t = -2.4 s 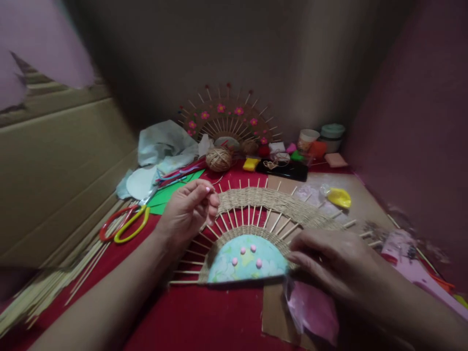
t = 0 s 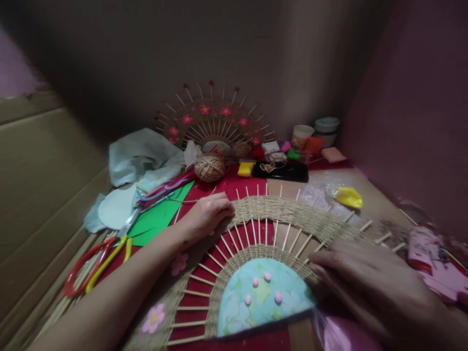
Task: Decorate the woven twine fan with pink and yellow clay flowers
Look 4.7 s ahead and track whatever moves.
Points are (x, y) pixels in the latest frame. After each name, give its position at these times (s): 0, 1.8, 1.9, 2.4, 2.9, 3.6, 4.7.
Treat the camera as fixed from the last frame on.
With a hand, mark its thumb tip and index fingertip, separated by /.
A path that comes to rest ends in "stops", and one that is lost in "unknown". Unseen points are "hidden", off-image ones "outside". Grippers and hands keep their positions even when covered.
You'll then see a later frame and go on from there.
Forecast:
woven twine fan: (259, 245) (263, 247) (265, 247) (264, 246) (264, 246) (265, 245) (250, 251)
left hand: (231, 211)/(233, 217) (249, 291)/(244, 301) (249, 266)/(250, 275) (240, 211)/(239, 216) (240, 216)/(231, 224) (233, 210)/(229, 217) (220, 185)/(228, 183)
right hand: (326, 271)/(312, 271) (324, 263)/(316, 264) (323, 263)/(316, 266) (323, 264)/(316, 268) (323, 265)/(315, 268) (324, 266)/(318, 271) (245, 207)/(250, 211)

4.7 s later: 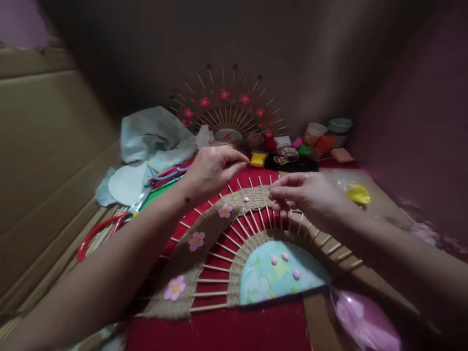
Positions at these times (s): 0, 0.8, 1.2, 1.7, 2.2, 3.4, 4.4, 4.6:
small pink clay ball: (296, 274) (296, 274) (296, 274) (296, 274) (296, 274) (259, 192) hidden hidden
left hand: (246, 168)/(251, 167) (239, 189)/(238, 193) stops
right hand: (268, 191)/(272, 195) (253, 200)/(245, 192) (252, 200)/(254, 203) (250, 201)/(250, 205) (254, 198)/(250, 204) (264, 196)/(260, 198) (255, 197)/(250, 204) (257, 195)/(250, 203)

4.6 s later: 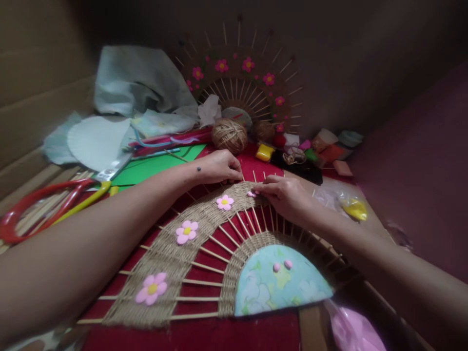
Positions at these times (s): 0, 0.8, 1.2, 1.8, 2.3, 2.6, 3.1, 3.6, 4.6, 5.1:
small pink clay ball: (288, 264) (288, 264) (288, 264) (288, 263) (264, 181) (252, 185) stops
left hand: (243, 179)/(240, 184) (243, 179)/(240, 184) (242, 179)/(240, 184) (243, 179)/(240, 184) (242, 179)/(239, 184) (244, 180)/(239, 184) (243, 180)/(240, 184) (243, 179)/(240, 184) (242, 179)/(240, 184) (235, 169)/(236, 173)
right hand: (262, 191)/(252, 197) (265, 192)/(258, 195) (267, 192)/(260, 194) (296, 260)/(291, 264) (269, 190)/(264, 190) (256, 185)/(252, 186) (257, 188)/(249, 190) (259, 187)/(251, 188) (270, 185)/(265, 188) (279, 262)/(282, 273)

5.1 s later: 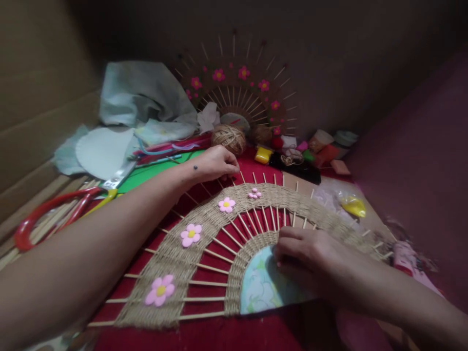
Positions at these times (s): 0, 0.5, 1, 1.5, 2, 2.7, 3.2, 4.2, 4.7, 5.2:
woven twine fan: (272, 232) (272, 232) (272, 231) (272, 231) (274, 241) (275, 247) (274, 248) (275, 249) stops
small pink clay ball: (279, 263) (281, 234) (281, 194) (267, 179) (267, 182) hidden hidden hidden (251, 199) hidden
left hand: (236, 172)/(236, 176) (228, 172)/(227, 172) (237, 166)/(232, 173) (235, 169)/(231, 170) (242, 170)/(249, 180) (246, 179)/(257, 181) (246, 179)/(256, 180) (247, 188)/(258, 181) stops
right hand: (282, 260)/(285, 271) (289, 236)/(290, 242) (280, 198)/(283, 201) (266, 182)/(268, 183) (266, 184)/(268, 185) (252, 197)/(248, 203) (256, 199)/(246, 204) (256, 200)/(250, 209) (257, 197)/(249, 201) (261, 196)/(252, 206)

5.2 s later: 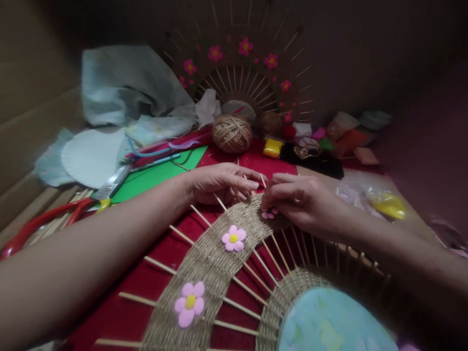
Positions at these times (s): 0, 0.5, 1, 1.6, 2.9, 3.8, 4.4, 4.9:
left hand: (258, 189)/(270, 182) (259, 189)/(270, 182) (258, 189)/(267, 182) (256, 191)/(269, 180) (247, 200)/(268, 181) stops
right hand: (274, 201)/(264, 214) (265, 212)/(262, 216) (263, 209)/(262, 214) (272, 198)/(271, 202) (292, 221)/(275, 219) (289, 229)/(276, 217) (289, 231)/(275, 217) (269, 235)/(267, 218)

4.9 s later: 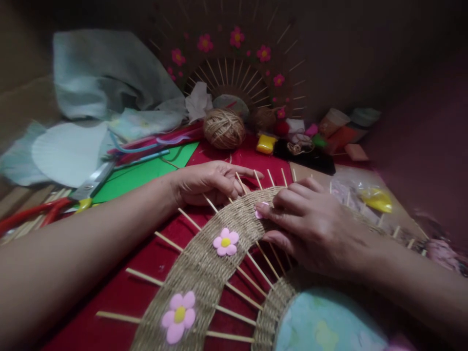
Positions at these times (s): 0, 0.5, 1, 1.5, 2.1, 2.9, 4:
right hand: (263, 234)/(261, 217) (274, 231)/(263, 206) (266, 245)/(256, 214) (271, 240)/(257, 217) (276, 245)/(262, 218) (275, 237)/(265, 209) (276, 245)/(267, 207)

